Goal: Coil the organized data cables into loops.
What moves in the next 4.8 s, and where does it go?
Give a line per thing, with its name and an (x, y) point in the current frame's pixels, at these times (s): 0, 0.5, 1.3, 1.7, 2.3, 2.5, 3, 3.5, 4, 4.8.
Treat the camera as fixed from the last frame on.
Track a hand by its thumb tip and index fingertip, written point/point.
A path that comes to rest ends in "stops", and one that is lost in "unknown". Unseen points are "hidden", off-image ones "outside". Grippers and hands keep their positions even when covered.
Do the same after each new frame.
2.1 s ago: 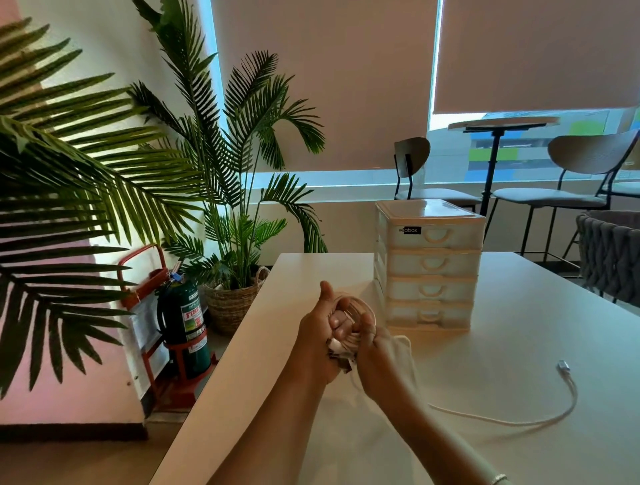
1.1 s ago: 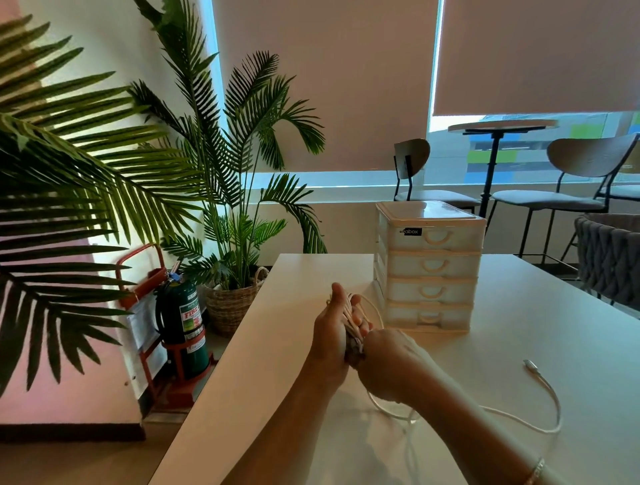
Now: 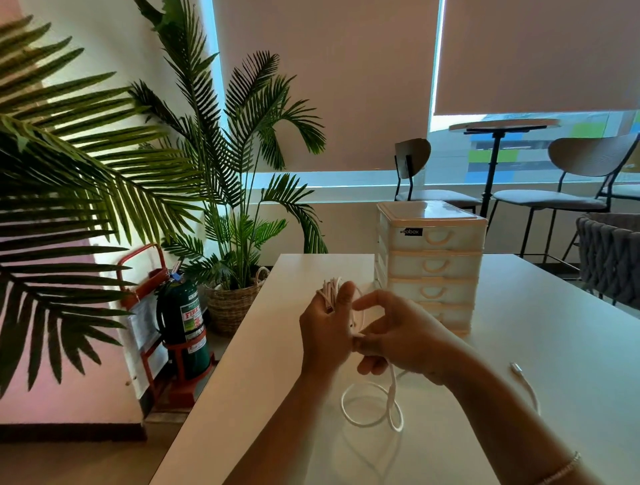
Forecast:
bundle of white data cables: (338, 308) (330, 307) (341, 316) (351, 316) (359, 318) (366, 318) (366, 340) (352, 330) (337, 323) (342, 324)
left hand: (352, 277)/(350, 301) (298, 272)/(324, 292) (327, 279)/(341, 299) (348, 286)/(357, 303) (360, 293)/(369, 295) (366, 300)/(379, 311) (376, 305)/(379, 323) (343, 283)/(352, 302) (326, 285)/(326, 296) (336, 290)/(331, 306)
right hand: (351, 347)/(347, 312) (356, 303)/(376, 316) (336, 279)/(333, 294) (345, 276)/(338, 293) (354, 277)/(349, 292) (363, 280)/(359, 290) (352, 304)/(352, 300) (355, 299)/(340, 306) (357, 321)/(339, 328) (366, 328)/(364, 339)

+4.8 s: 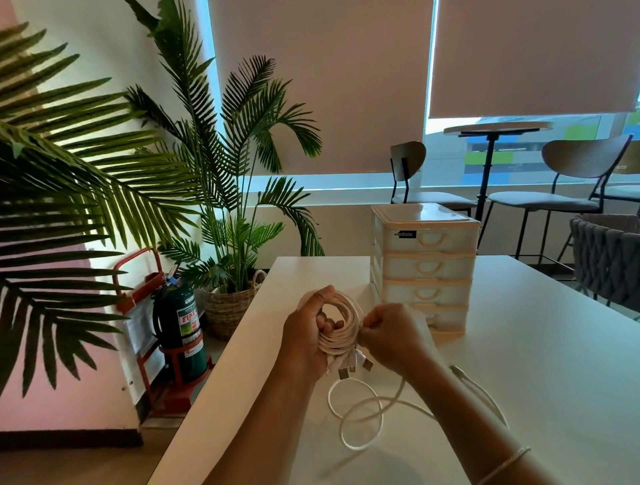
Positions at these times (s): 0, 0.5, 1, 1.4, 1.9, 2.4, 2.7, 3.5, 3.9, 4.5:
bundle of white data cables: (337, 326) (330, 322) (348, 318) (373, 348) (320, 314) (256, 278) (278, 300) (352, 336) (365, 338) (362, 343)
left hand: (331, 292)/(326, 308) (325, 287)/(324, 315) (324, 275)/(345, 315) (352, 289)/(386, 330) (335, 262)/(321, 299) (248, 221)/(237, 247) (278, 236)/(279, 279) (329, 254)/(339, 301) (348, 269)/(374, 307) (377, 336)/(376, 331)
right hand: (361, 329)/(358, 340) (348, 356)/(344, 351) (327, 369)/(328, 362) (357, 316)/(361, 324) (425, 310)/(429, 307) (506, 236)/(536, 276) (538, 228)/(537, 236) (342, 276)/(339, 293) (354, 282)/(354, 303) (404, 282)/(395, 287)

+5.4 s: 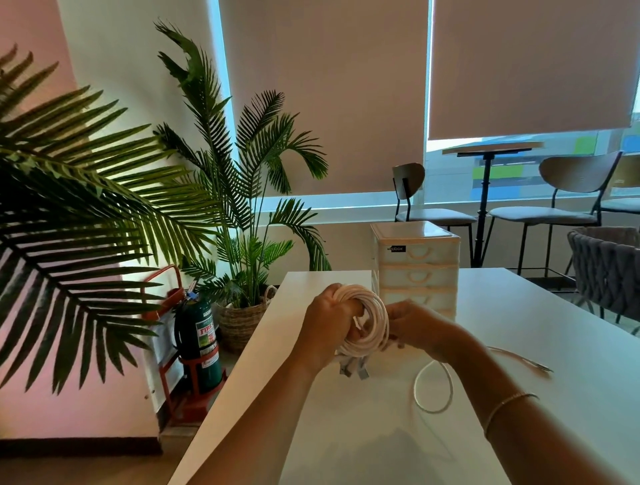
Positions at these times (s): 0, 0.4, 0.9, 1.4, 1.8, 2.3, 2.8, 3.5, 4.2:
bundle of white data cables: (363, 324) (363, 322) (364, 340) (356, 330) (314, 329) (319, 326) (344, 334) (366, 344) (359, 337)
left hand: (356, 304)/(364, 300) (356, 299)/(356, 296) (365, 320)/(374, 326) (373, 290)/(355, 313) (324, 287)/(314, 308) (328, 292)/(305, 294) (348, 293)/(343, 311) (355, 290)/(362, 332) (359, 305)/(358, 315)
right hand: (372, 330)/(366, 336) (366, 314)/(358, 312) (360, 331)/(363, 335) (373, 325)/(377, 330) (422, 364)/(413, 363) (422, 340)/(434, 337) (370, 318)/(371, 329) (397, 281)/(392, 291) (370, 332)/(373, 341)

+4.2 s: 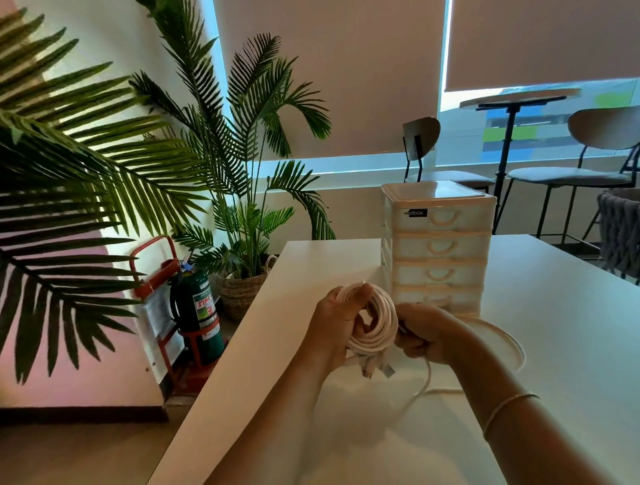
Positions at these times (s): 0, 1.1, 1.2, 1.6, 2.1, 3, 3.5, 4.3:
bundle of white data cables: (370, 322) (354, 324) (352, 323) (345, 317) (329, 318) (315, 312) (326, 318) (373, 333)
left hand: (370, 284)/(369, 295) (355, 286)/(351, 283) (359, 282)/(351, 281) (353, 281)/(342, 277) (328, 279)/(323, 281) (312, 277)/(303, 278) (315, 276)/(318, 284) (383, 314)/(381, 300)
right hand: (383, 315)/(388, 327) (354, 315)/(346, 312) (355, 306)/(351, 317) (349, 314)/(364, 330) (382, 332)/(385, 330) (462, 299)/(465, 305) (360, 322)/(369, 260) (382, 273)/(377, 283)

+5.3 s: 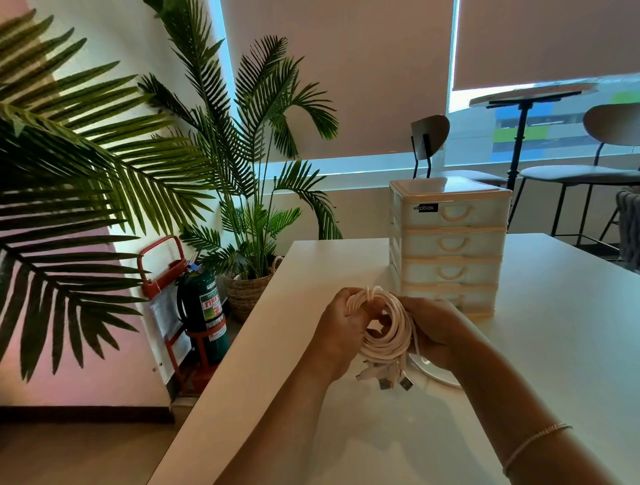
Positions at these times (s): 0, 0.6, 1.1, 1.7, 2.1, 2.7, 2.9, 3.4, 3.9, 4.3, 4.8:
bundle of white data cables: (383, 329) (377, 325) (372, 322) (362, 322) (364, 321) (368, 320) (376, 324) (382, 326) (339, 304) (318, 300) (328, 304)
left hand: (383, 296)/(378, 292) (371, 294)/(377, 294) (364, 287)/(365, 291) (355, 287)/(352, 285) (364, 286)/(374, 285) (372, 291)/(372, 276) (381, 296)/(381, 278) (386, 302)/(387, 277) (335, 275)/(331, 262) (313, 271)/(303, 262) (325, 275)/(321, 266)
right hand: (382, 293)/(371, 313) (383, 316)/(375, 325) (387, 333)/(378, 321) (354, 318)/(355, 305) (358, 314)/(353, 311) (359, 293)/(374, 311) (362, 294)/(367, 304) (374, 289)/(370, 300) (393, 316)/(387, 309) (438, 328)/(425, 325) (432, 271)/(445, 275)

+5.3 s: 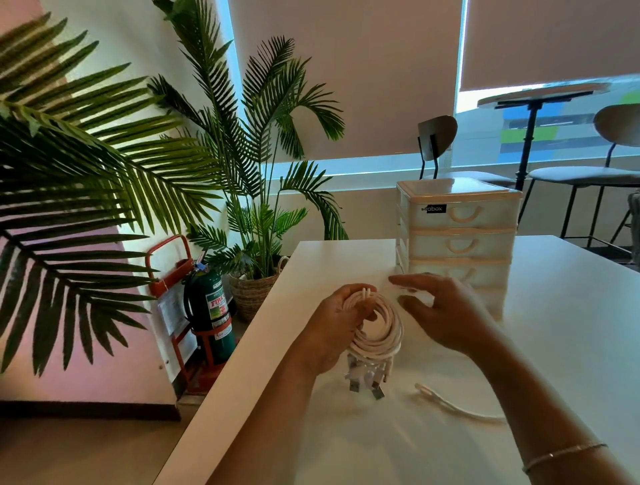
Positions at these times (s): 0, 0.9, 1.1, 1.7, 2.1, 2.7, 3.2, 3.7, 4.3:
bundle of white data cables: (375, 328) (396, 332) (394, 332) (362, 318) (369, 315) (381, 325) (349, 306) (363, 317) (380, 323)
left hand: (377, 298)/(380, 291) (400, 306)/(401, 291) (398, 304)/(398, 290) (362, 284)/(353, 274) (372, 282)/(369, 261) (392, 310)/(389, 282) (340, 290)/(350, 262) (365, 288)/(359, 274) (397, 298)/(383, 281)
right hand: (398, 293)/(384, 272) (400, 320)/(387, 326) (400, 318)/(388, 321) (363, 305)/(360, 298) (364, 308)/(356, 309) (408, 259)/(399, 280) (400, 295)/(417, 301) (384, 292)/(401, 241) (393, 279)/(391, 280)

